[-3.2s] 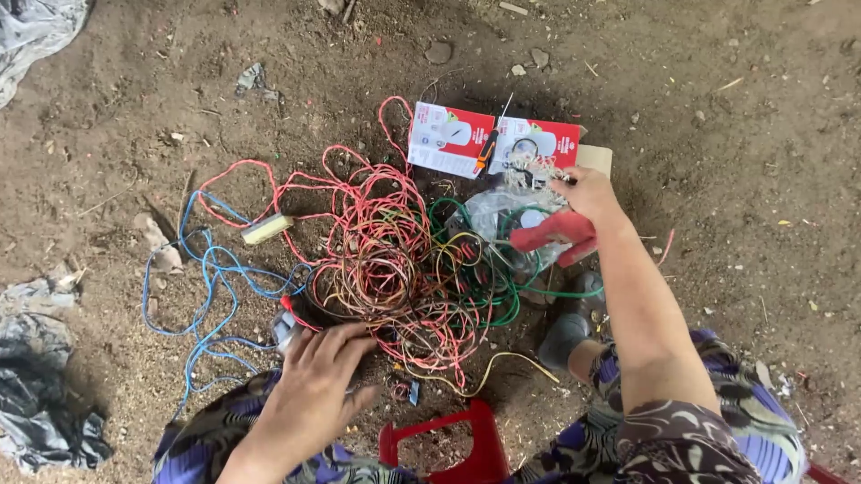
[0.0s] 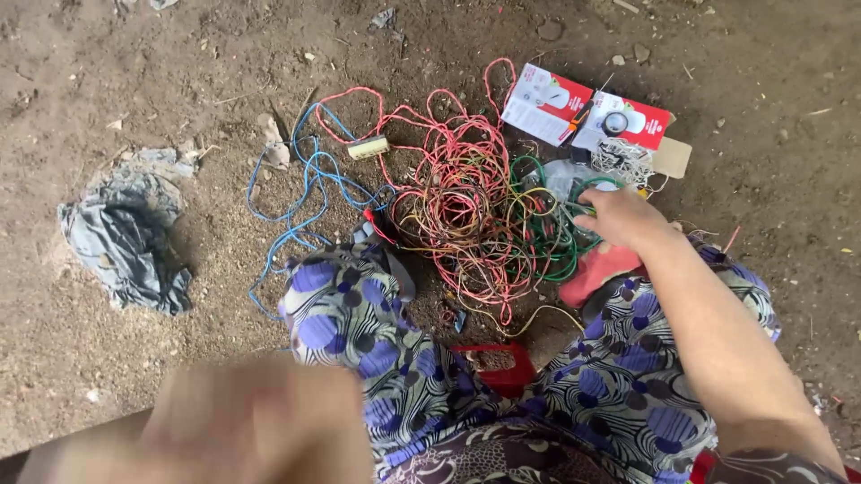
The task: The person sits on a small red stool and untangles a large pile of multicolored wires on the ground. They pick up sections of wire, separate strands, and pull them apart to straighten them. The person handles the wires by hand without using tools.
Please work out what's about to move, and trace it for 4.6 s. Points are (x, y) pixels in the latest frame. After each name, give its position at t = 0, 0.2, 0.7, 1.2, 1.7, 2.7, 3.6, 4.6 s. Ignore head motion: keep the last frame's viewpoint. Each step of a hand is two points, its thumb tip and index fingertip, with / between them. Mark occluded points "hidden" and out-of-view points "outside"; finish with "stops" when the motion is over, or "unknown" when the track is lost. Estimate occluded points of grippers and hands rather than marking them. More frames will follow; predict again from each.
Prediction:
red cloth rag: (596, 273) (595, 271) (641, 292) (626, 260) (613, 262) (637, 233) (691, 164) (670, 171)
bundle of brown and yellow wires: (455, 212) (455, 212) (454, 196) (460, 200) (452, 203) (428, 92) (364, 98) (394, 116)
right hand: (578, 229)/(586, 212) (574, 226)/(581, 209) (642, 314)/(646, 282) (618, 253)/(623, 270) (630, 263)/(608, 249) (650, 235)/(634, 216) (703, 169)/(704, 155) (676, 177)/(674, 168)

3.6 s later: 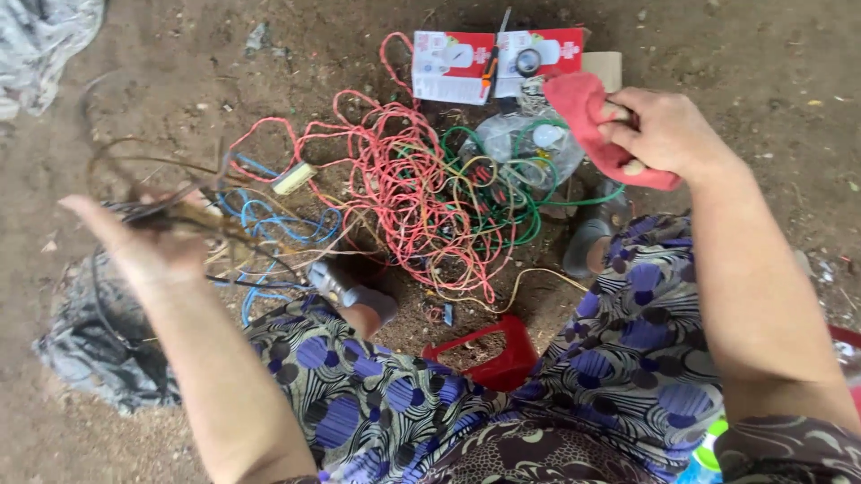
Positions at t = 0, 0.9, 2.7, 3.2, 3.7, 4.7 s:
red cloth rag: (599, 130) (576, 148) (564, 176) (558, 167) (559, 165) (551, 191)
bundle of brown and yellow wires: (182, 215) (272, 175) (169, 60) (334, 170) (292, 165) (331, 190)
left hand: (72, 201)/(126, 193) (298, 195)/(289, 167) (198, 84)/(155, 40) (380, 199)/(375, 191) (327, 175)/(324, 169) (351, 127)/(363, 113)
right hand: (612, 134)/(609, 115) (583, 154)/(581, 140) (566, 175)/(568, 158) (574, 167)/(563, 144) (580, 165)/(572, 142) (557, 187)/(558, 171)

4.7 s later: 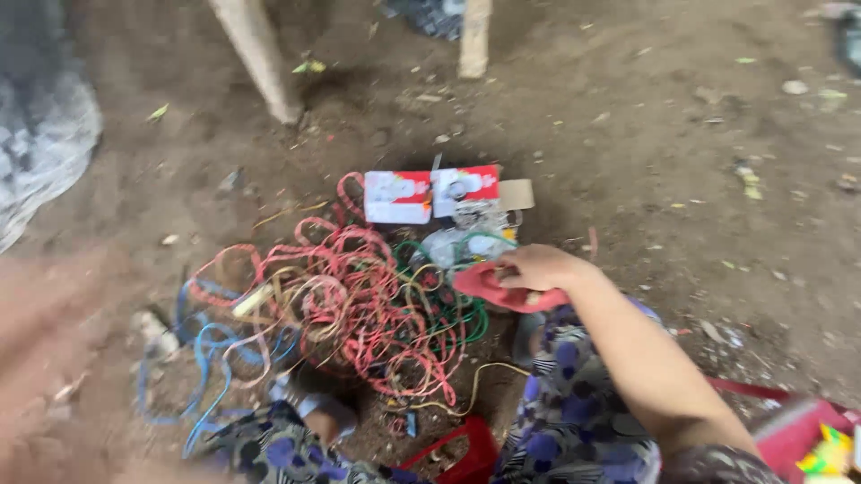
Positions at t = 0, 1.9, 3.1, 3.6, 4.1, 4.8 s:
red cloth rag: (500, 288) (446, 313) (463, 339) (417, 344) (416, 380) (336, 361)
scissors and red-handled pliers: hidden (439, 280) (472, 304) (413, 302) (403, 343) (408, 359)
left hand: (324, 243)/(335, 230) (274, 404)/(260, 392) (255, 353)/(252, 344) (240, 353)/(239, 351) (261, 354)/(258, 356) (312, 377)/(313, 337)
right hand: (504, 284)/(504, 270) (446, 293)/(452, 278) (465, 315)/(473, 301) (415, 321)/(419, 309) (413, 366)/(415, 354) (354, 329)/(347, 335)

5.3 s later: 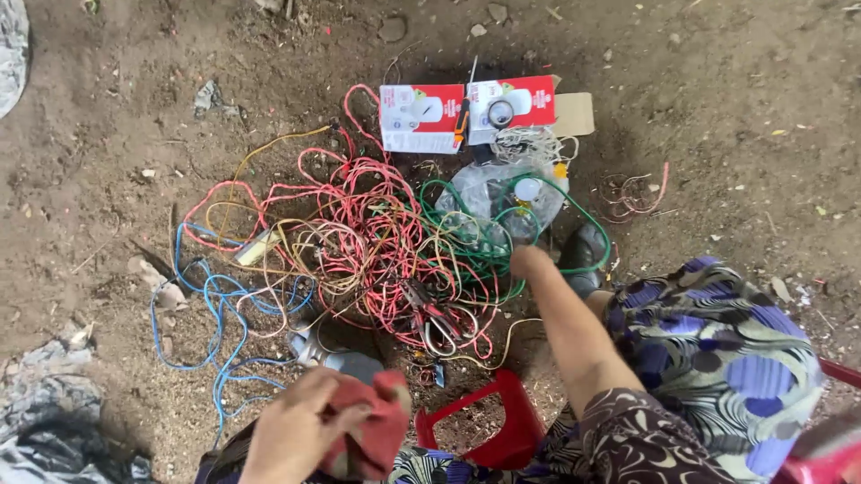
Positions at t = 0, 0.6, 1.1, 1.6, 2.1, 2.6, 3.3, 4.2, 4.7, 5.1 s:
red cloth rag: (370, 419) (385, 429) (383, 436) (382, 437) (382, 440) (382, 439) (391, 430) (377, 446) (376, 439) (374, 411)
green wire: (500, 237) (489, 242) (489, 242) (489, 242) (493, 242) (493, 241) (493, 246) (497, 270) (495, 276) (496, 268)
left hand: (369, 410)/(350, 393) (385, 434)/(356, 416) (380, 449)/(358, 412) (379, 451)/(358, 416) (381, 449)/(356, 418) (384, 446)/(358, 417) (387, 433)/(359, 417) (376, 452)/(344, 437) (377, 440)/(350, 423) (364, 409)/(341, 396)
right hand: (519, 264)/(521, 264) (516, 231)/(513, 209) (527, 222)/(517, 204) (530, 236)/(518, 200) (551, 235)/(554, 233) (549, 216)/(561, 188) (550, 230)/(564, 242) (560, 297)/(566, 296) (536, 246)/(538, 242) (406, 333)/(383, 308)

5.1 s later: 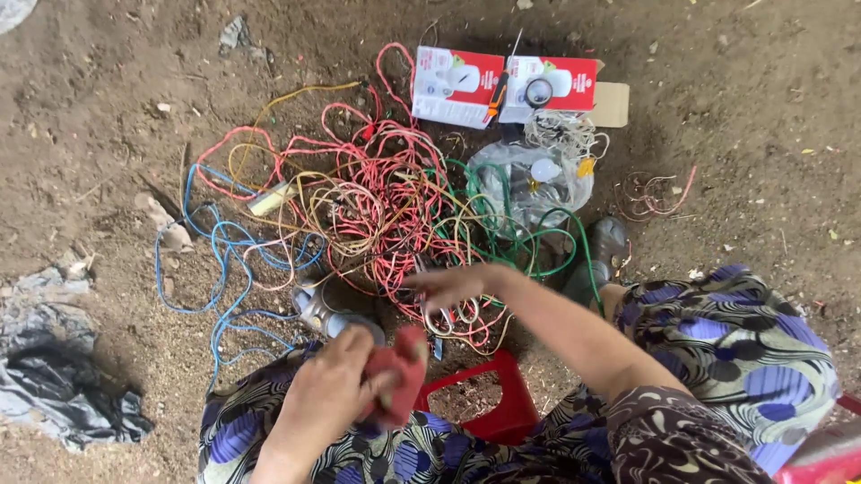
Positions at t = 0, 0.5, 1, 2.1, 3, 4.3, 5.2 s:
red cloth rag: (397, 374) (459, 228) (519, 181) (535, 186) stops
small tangle of white wire: (562, 136) (562, 136) (562, 136) (548, 124) (455, 280) (412, 358) (419, 351)
left hand: (391, 370)/(368, 354) (369, 369)/(342, 318) (388, 396)/(376, 353) (404, 386)/(390, 344) (413, 338)/(392, 309) (418, 339)/(406, 330) (410, 331)/(401, 326)
right hand: (436, 301)/(407, 275) (469, 225)/(454, 206) (523, 194)/(527, 160) (558, 139)/(566, 128) (486, 238)/(472, 223) (413, 330)/(403, 334) (422, 313)/(416, 319)

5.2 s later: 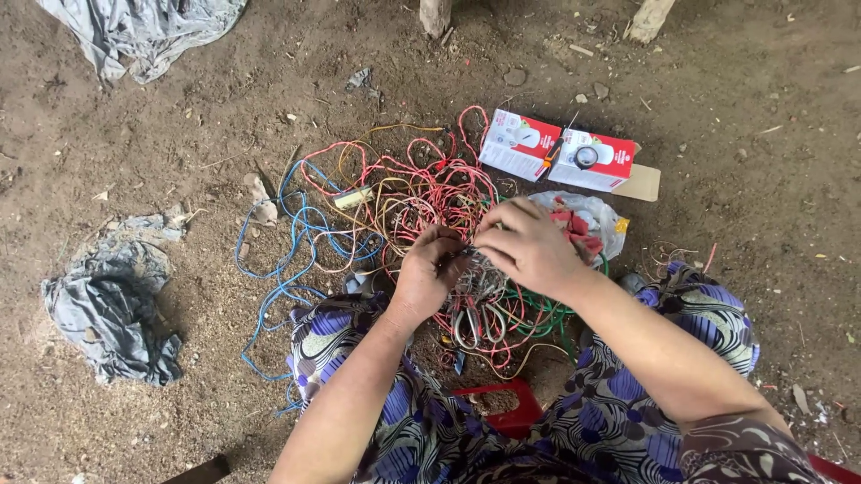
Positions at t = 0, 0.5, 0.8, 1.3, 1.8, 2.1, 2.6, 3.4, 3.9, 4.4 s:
small tangle of white wire: (475, 272) (481, 265) (480, 266) (484, 272) (488, 274) (491, 275) (501, 275) (477, 245) (456, 252) (474, 249)
left hand: (469, 259)/(463, 254) (473, 252)/(467, 249) (475, 254)/(469, 250) (478, 257)/(478, 253) (479, 254)/(480, 249) (486, 261)/(482, 258) (486, 267)/(479, 263) (484, 255)/(472, 253) (462, 257)/(449, 253) (470, 250)/(472, 245)
right hand: (484, 241)/(479, 243) (488, 237)/(487, 244) (487, 241)/(482, 238) (495, 236)/(496, 250) (496, 238)/(492, 245) (496, 236)/(497, 245) (500, 250)/(497, 243) (488, 235)/(485, 240) (468, 237)/(457, 234) (477, 236)/(478, 236)

